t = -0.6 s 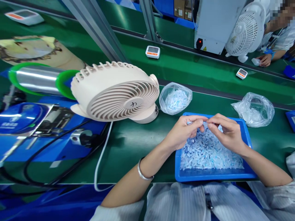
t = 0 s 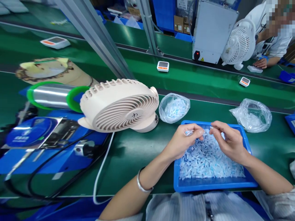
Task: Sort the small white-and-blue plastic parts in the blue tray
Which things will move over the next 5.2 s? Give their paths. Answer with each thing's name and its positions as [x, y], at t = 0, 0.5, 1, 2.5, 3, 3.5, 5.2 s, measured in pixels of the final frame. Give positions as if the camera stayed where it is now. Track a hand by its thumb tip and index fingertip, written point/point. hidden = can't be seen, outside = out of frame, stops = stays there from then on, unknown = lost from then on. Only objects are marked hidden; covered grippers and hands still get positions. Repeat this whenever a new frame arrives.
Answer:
handful of small white-and-blue plastic parts: [189, 133] [190, 133] [191, 135] hidden hidden hidden [187, 139]
left hand: [206, 131]/[205, 135] [206, 131]/[205, 138] [206, 132]/[200, 141] unknown
right hand: [214, 132]/[208, 127] [210, 136]/[205, 136] [208, 138]/[203, 141] [197, 132]/[198, 133] [199, 133]/[201, 133] [204, 138]/[200, 138] unknown

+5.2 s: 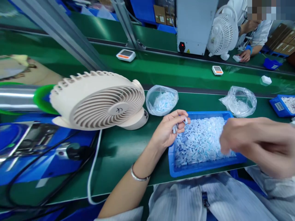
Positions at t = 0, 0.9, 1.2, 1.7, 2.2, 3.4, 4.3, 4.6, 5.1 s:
handful of small white-and-blue plastic parts: [176, 128] [176, 122] [173, 124] [172, 123] [171, 123] [173, 123] [180, 129] [182, 129] [182, 128]
left hand: [186, 118]/[186, 116] [189, 118]/[187, 122] [178, 115]/[177, 117] [175, 116]/[176, 115] [176, 115]/[176, 116] [180, 112]/[181, 115] [189, 119]/[190, 119] [196, 125]/[196, 133] [197, 131]/[194, 134]

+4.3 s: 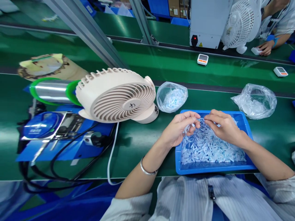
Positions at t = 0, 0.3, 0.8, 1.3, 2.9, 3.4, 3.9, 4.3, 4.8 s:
handful of small white-and-blue plastic parts: [188, 128] [190, 128] [191, 127] [183, 123] [186, 124] [186, 123] [186, 121] [194, 113] [188, 115]
left hand: [198, 119]/[199, 118] [205, 125]/[204, 133] [207, 132]/[202, 135] [195, 122]/[194, 120] [198, 126]/[200, 125] [200, 124]/[198, 125] [198, 122]/[202, 121] [206, 111]/[207, 117] [203, 111]/[200, 119]
right hand: [205, 121]/[203, 123] [204, 130]/[203, 132] [201, 137]/[203, 137] [199, 139]/[199, 142] unknown

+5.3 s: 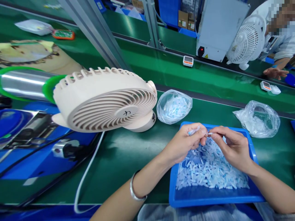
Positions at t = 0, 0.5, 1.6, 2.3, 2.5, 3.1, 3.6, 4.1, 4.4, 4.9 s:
handful of small white-and-blue plastic parts: [192, 132] [194, 132] hidden [191, 135] [193, 137] [194, 139] [194, 141] hidden hidden hidden
clear plastic bag of white-and-blue parts: [174, 107] [174, 107] [174, 107] [174, 107] [174, 107] [174, 107] [174, 107] [174, 107] [179, 103] [180, 105]
right hand: [212, 137]/[207, 135] [210, 133]/[206, 139] [210, 133]/[204, 137] [213, 140]/[208, 143] [213, 140]/[209, 145] [211, 143]/[208, 151] [213, 144]/[206, 151] [210, 142]/[208, 136] [214, 142]/[209, 139] [216, 150]/[210, 148]

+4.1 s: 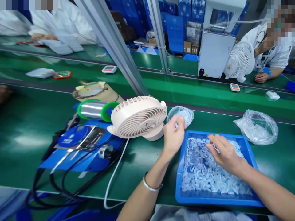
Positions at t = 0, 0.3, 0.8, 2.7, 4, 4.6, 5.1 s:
clear plastic bag of white-and-blue parts: [182, 115] [184, 116] [185, 117] [190, 113] [209, 114] [218, 111] [225, 120]
right hand: [208, 146]/[206, 141] [211, 146]/[208, 144] [212, 152]/[208, 152] unknown

